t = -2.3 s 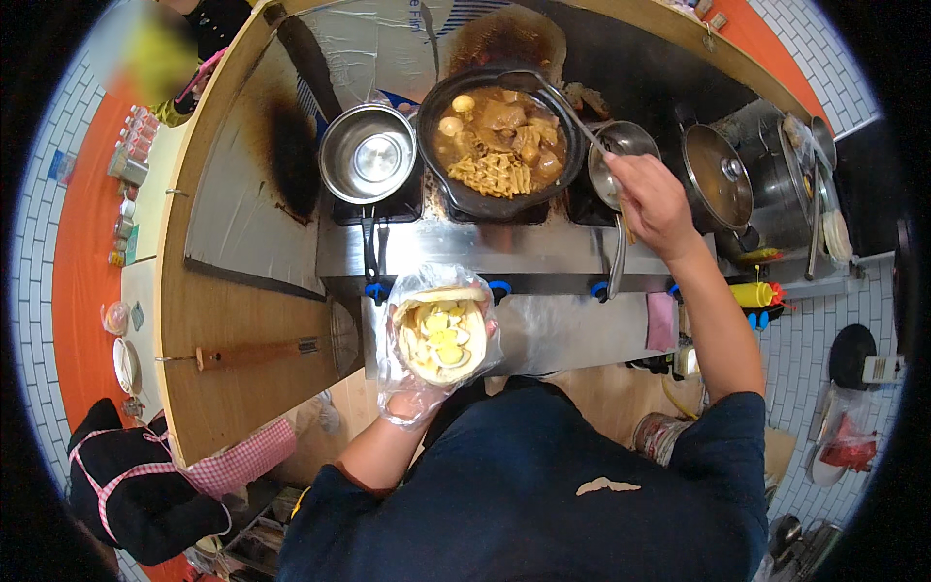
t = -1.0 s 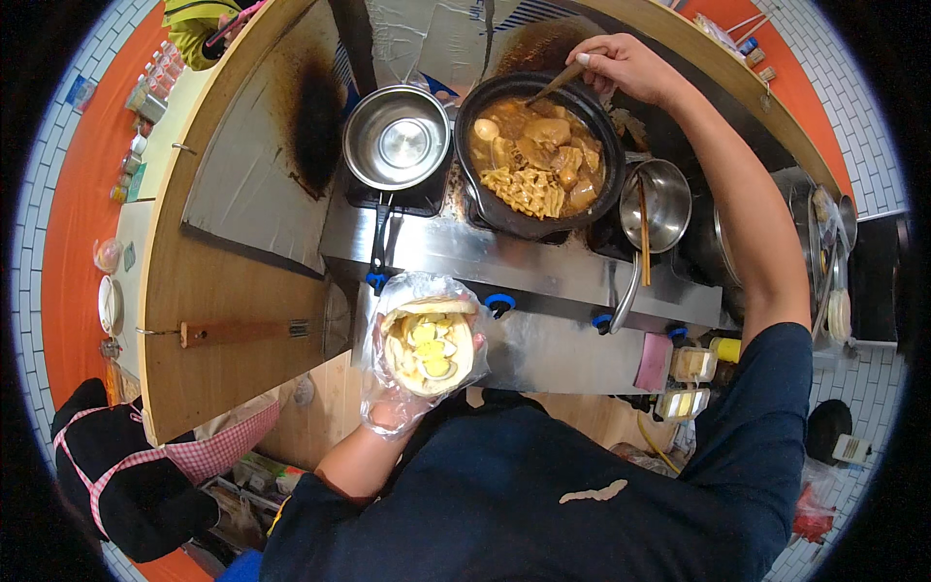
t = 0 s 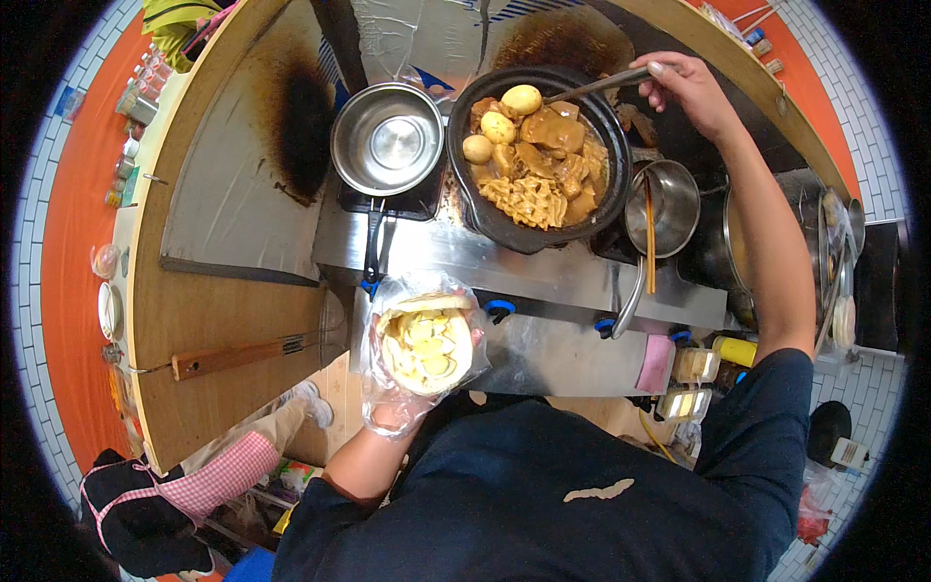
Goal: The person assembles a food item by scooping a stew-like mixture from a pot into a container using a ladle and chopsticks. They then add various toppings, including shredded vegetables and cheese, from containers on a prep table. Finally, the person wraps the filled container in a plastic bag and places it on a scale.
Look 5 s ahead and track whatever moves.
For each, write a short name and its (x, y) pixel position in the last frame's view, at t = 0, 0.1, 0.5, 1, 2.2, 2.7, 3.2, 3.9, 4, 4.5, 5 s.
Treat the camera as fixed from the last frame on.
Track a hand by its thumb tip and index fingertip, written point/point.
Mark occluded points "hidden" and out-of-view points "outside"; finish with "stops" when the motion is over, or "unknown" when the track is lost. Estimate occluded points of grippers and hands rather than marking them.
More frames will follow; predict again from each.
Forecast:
metal ladle: (579, 90) (586, 95) (606, 110) (610, 136) (626, 162) (586, 182) stops
pair of wooden chopsticks: (649, 233) (649, 233) (649, 233) (649, 233) (649, 233) (649, 233) (666, 209) (615, 196) (616, 187) (611, 199) (620, 212)
braised egg: (521, 100) (525, 101) (542, 105) (547, 123) (554, 153) stops
left hand: (369, 310)/(438, 283) (374, 310)/(439, 283) (381, 313)/(444, 288) (375, 313)/(443, 290) (383, 308)/(449, 288) (385, 310)/(451, 287) (401, 316)/(473, 288) (388, 315)/(459, 285) (387, 313)/(456, 284) (379, 313)/(458, 280) (378, 314)/(458, 278)
right hand: (650, 65)/(632, 66) (657, 84)/(640, 80) (689, 119)/(670, 111) (689, 172)/(674, 157) (667, 246)/(669, 228) (684, 291)/(690, 260) (664, 215)/(670, 208) (646, 184)/(634, 186) (632, 176)/(625, 177) (648, 184)/(636, 182) (660, 198)/(650, 192)

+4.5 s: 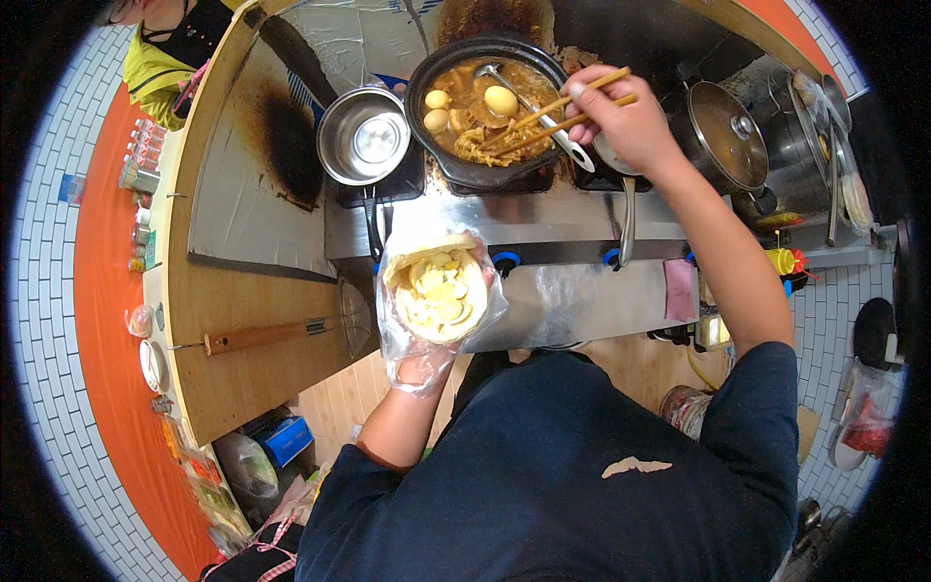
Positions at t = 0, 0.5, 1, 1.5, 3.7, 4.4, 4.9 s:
split round flatbread bun: (438, 290) (437, 286) (388, 217) (379, 150) (438, 513) (291, 532) (223, 517)
pair of wooden chopsticks: (556, 116) (569, 126) (581, 110) (608, 57) hidden hidden hidden
portion of brown braised strips: (480, 145) (484, 151) (484, 134) (482, 86) (441, 515) (292, 532) (224, 518)
left hand: (383, 274)/(449, 232) (381, 274)/(449, 231) (328, 210)/(389, 157) (311, 149)/(363, 104) (400, 522)/(416, 482) (281, 546)/(263, 516) (231, 536)/(213, 512)
right hand: (574, 87)/(567, 91) (591, 94)/(583, 96) (608, 84)/(597, 88) (648, 30)/(635, 39) (628, 156)/(616, 145) (289, 451)/(294, 440) (221, 491)/(220, 492)

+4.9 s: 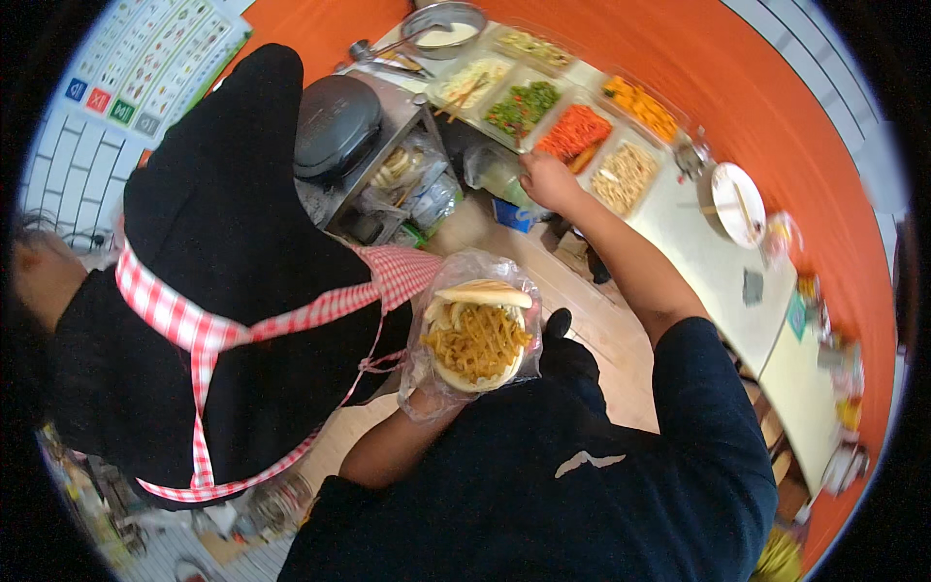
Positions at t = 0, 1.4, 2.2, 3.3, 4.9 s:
split round flatbread bun: (477, 339) (443, 105) (428, 80) (447, 57) (456, 58)
pair of wooden chopsticks: (463, 96) (513, 46) (524, 34) (487, 8) (574, 42)
portion of brown braised strips: (476, 342) (445, 107) (431, 82) (455, 69) (458, 70)
portion of shredded potato: hidden hidden (484, 52) (442, 24) (457, 54)
left hand: (432, 295)/(502, 282) (405, 90)/(442, 75) (393, 74)/(421, 58) (413, 54)/(441, 33) (423, 49)/(453, 37)
right hand: (522, 177)/(522, 168) (523, 43)/(519, 49) (545, 30)/(537, 36) (519, 24)/(511, 25) (595, 42)/(587, 47)

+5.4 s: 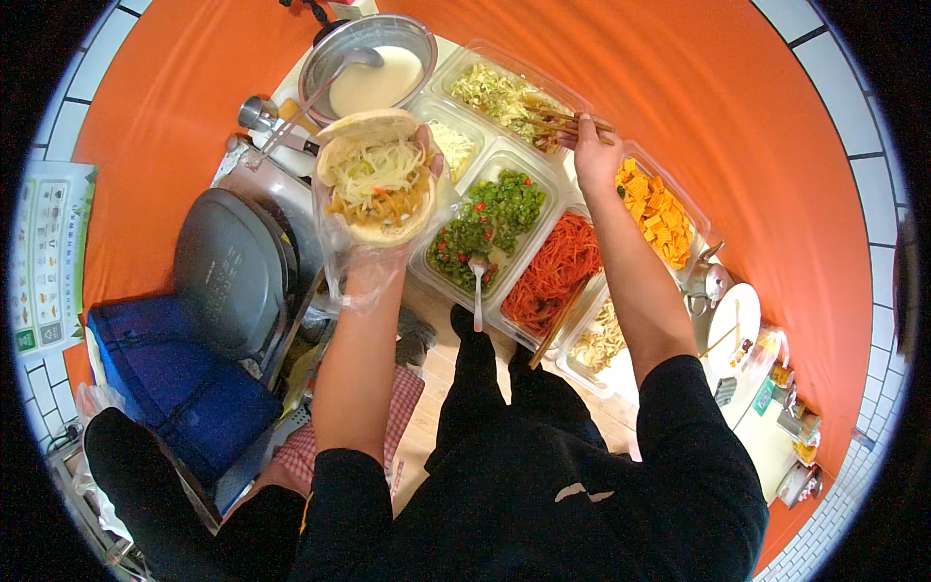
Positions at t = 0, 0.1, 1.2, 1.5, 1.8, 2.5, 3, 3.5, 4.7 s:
split round flatbread bun: (377, 178) (379, 166) (401, 134) (416, 123) (433, 113) (431, 124) (409, 134) (334, 231) (409, 363)
pair of wooden chopsticks: (569, 124) (571, 123) (592, 133) (613, 123) (635, 66) (498, 140) (477, 196) (481, 150) (424, 234)
small metal spoon: (479, 287) (479, 287) (479, 287) (479, 287) (479, 287) (479, 287) (479, 287) (479, 287) (508, 254)
portion of brown braised strips: (381, 205) (382, 194) (403, 156) (418, 142) (438, 135) (441, 150) hidden hidden hidden
portion of shredded potato: (378, 167) (381, 154) (403, 127) (418, 113) (431, 104) hidden hidden hidden hidden
portion of shredded cabbage: hidden hidden (534, 119) (545, 105) (524, 50) (395, 128) (380, 151) (333, 226) (410, 361)
left hand: (319, 168)/(370, 120) (321, 153)/(374, 109) (351, 110)/(405, 79) (360, 105)/(419, 70) (380, 101)/(433, 67) (364, 108)/(417, 68) (349, 127)/(392, 84) (284, 238)/(319, 184) (368, 370)/(399, 315)
right hand: (586, 114)/(575, 115) (592, 114)/(581, 117) (620, 127)/(607, 127) (645, 119)/(633, 119) (687, 68)/(660, 65) (557, 126)/(545, 119) (540, 181)/(527, 158) (512, 128)/(504, 126) (529, 243)/(525, 237)

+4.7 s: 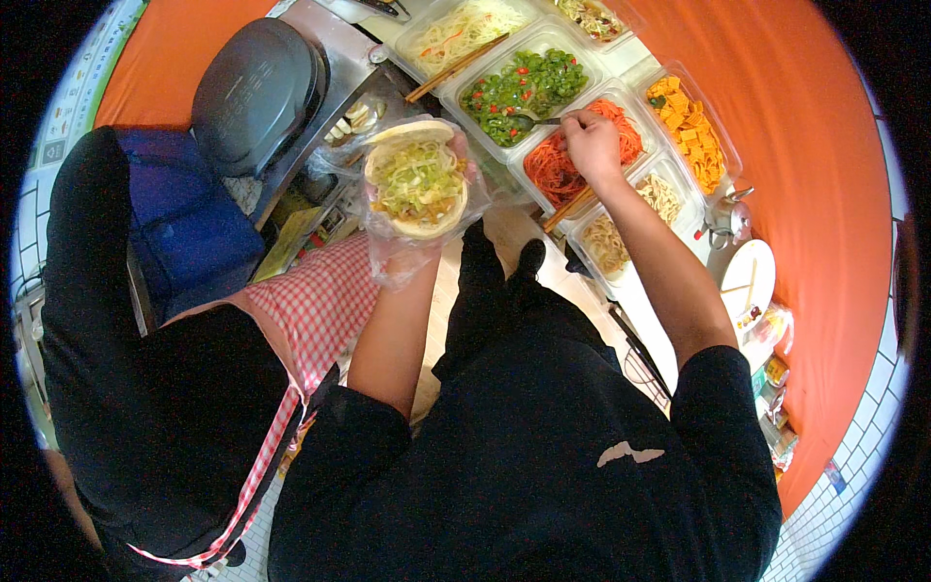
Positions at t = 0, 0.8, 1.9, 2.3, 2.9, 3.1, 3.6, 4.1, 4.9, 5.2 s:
split round flatbread bun: (417, 179) (401, 153) (451, 89) (460, 82) (417, 78) (402, 85) (433, 155) (456, 214) (474, 167) (490, 152)
small metal spoon: (541, 121) (525, 114) (546, 49) (485, 71) (489, 123) (490, 134) (490, 134) (490, 134) hidden hidden
pair of wooden chopsticks: (569, 208) (569, 208) (569, 208) (569, 208) (569, 208) (559, 212) (633, 150) (638, 183) (647, 183) (655, 190)
portion of shredded cabbage: (419, 176) (401, 150) (451, 83) (456, 91) (415, 92) (402, 102) (434, 174) (453, 232) (473, 187) (489, 170)
spoonful of chopped peppers: hidden hidden (504, 48) (448, 62) (414, 63) (401, 70) (431, 139) (453, 197) (475, 153) (493, 136)
left hand: (371, 173)/(420, 128) (354, 147)/(408, 101) (392, 71)/(445, 41) (408, 57)/(464, 30) (354, 73)/(418, 27) (350, 67)/(412, 30) (381, 136)/(444, 97) (397, 203)/(457, 153) (426, 144)/(489, 110) (433, 133)/(509, 99)
right hand: (564, 115)/(561, 111) (549, 110)/(540, 108) (606, 52)/(592, 50) (535, 124)/(516, 98) (532, 157)/(524, 142) (574, 186)/(561, 159) (628, 151)/(632, 150) (647, 182)/(639, 176) (665, 184)/(654, 179) (671, 187)/(659, 182)

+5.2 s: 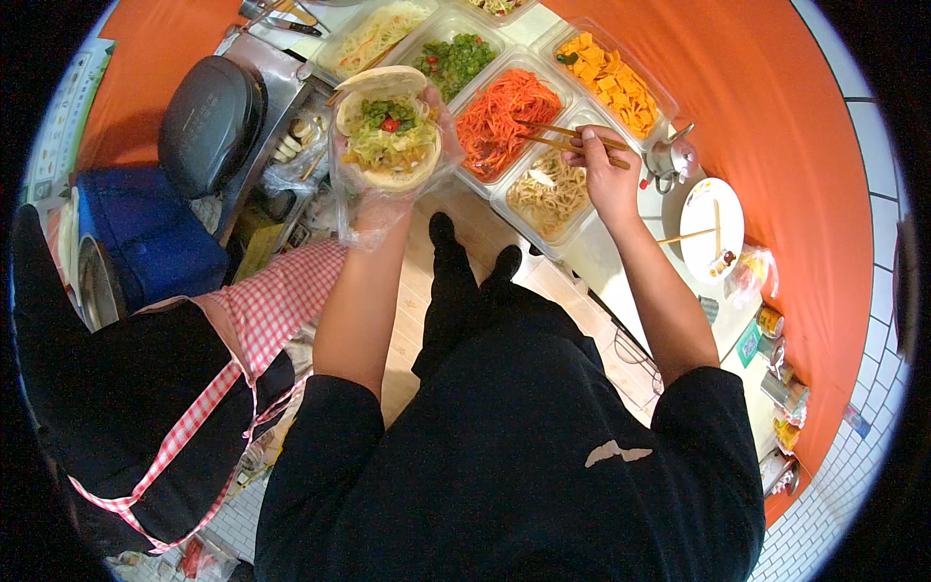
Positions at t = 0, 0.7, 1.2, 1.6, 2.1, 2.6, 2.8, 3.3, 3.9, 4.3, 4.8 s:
split round flatbread bun: (388, 129) (411, 109) (444, 98) (445, 97) (445, 99) (436, 125) (433, 124) (437, 135) (456, 143) (495, 136) (526, 134)
pair of wooden chopsticks: (576, 141) (617, 98) (552, 34) (535, 141) (532, 188) (715, 227) (608, 227) (620, 226) (670, 243) (764, 251) (717, 206)
portion of shredded cabbage: (390, 145) (412, 123) hidden hidden hidden hidden hidden hidden hidden hidden hidden
spoonful of chopped peppers: (388, 115) (409, 95) hidden hidden hidden hidden hidden hidden hidden hidden hidden
portion of shredded carrot: (509, 127) (513, 83) (424, 68) (432, 72) (435, 83) (433, 105) (430, 106) (435, 118) (455, 128) (496, 117) (522, 131)
portion of pale tofu strips: hidden hidden hidden hidden hidden hidden hidden hidden (575, 187) (618, 136) (540, 114)
left hand: (334, 122)/(399, 80) (357, 100)/(422, 66) (386, 89)/(442, 53) (384, 81)/(455, 48) (379, 86)/(459, 48) (379, 107)/(450, 71) (394, 104)/(461, 79) (399, 110)/(468, 88) (401, 117)/(473, 93) (441, 103)/(505, 80) (474, 91)/(542, 78)
right hand: (587, 132)/(576, 131) (660, 105)/(639, 98) (613, 49)/(588, 41) (583, 177)/(570, 157) (575, 219)/(558, 195) (745, 205)/(714, 194) (614, 209)/(605, 204) (624, 218)/(614, 216) (685, 235)/(668, 229) (801, 264)/(775, 234) (692, 173)/(675, 157)

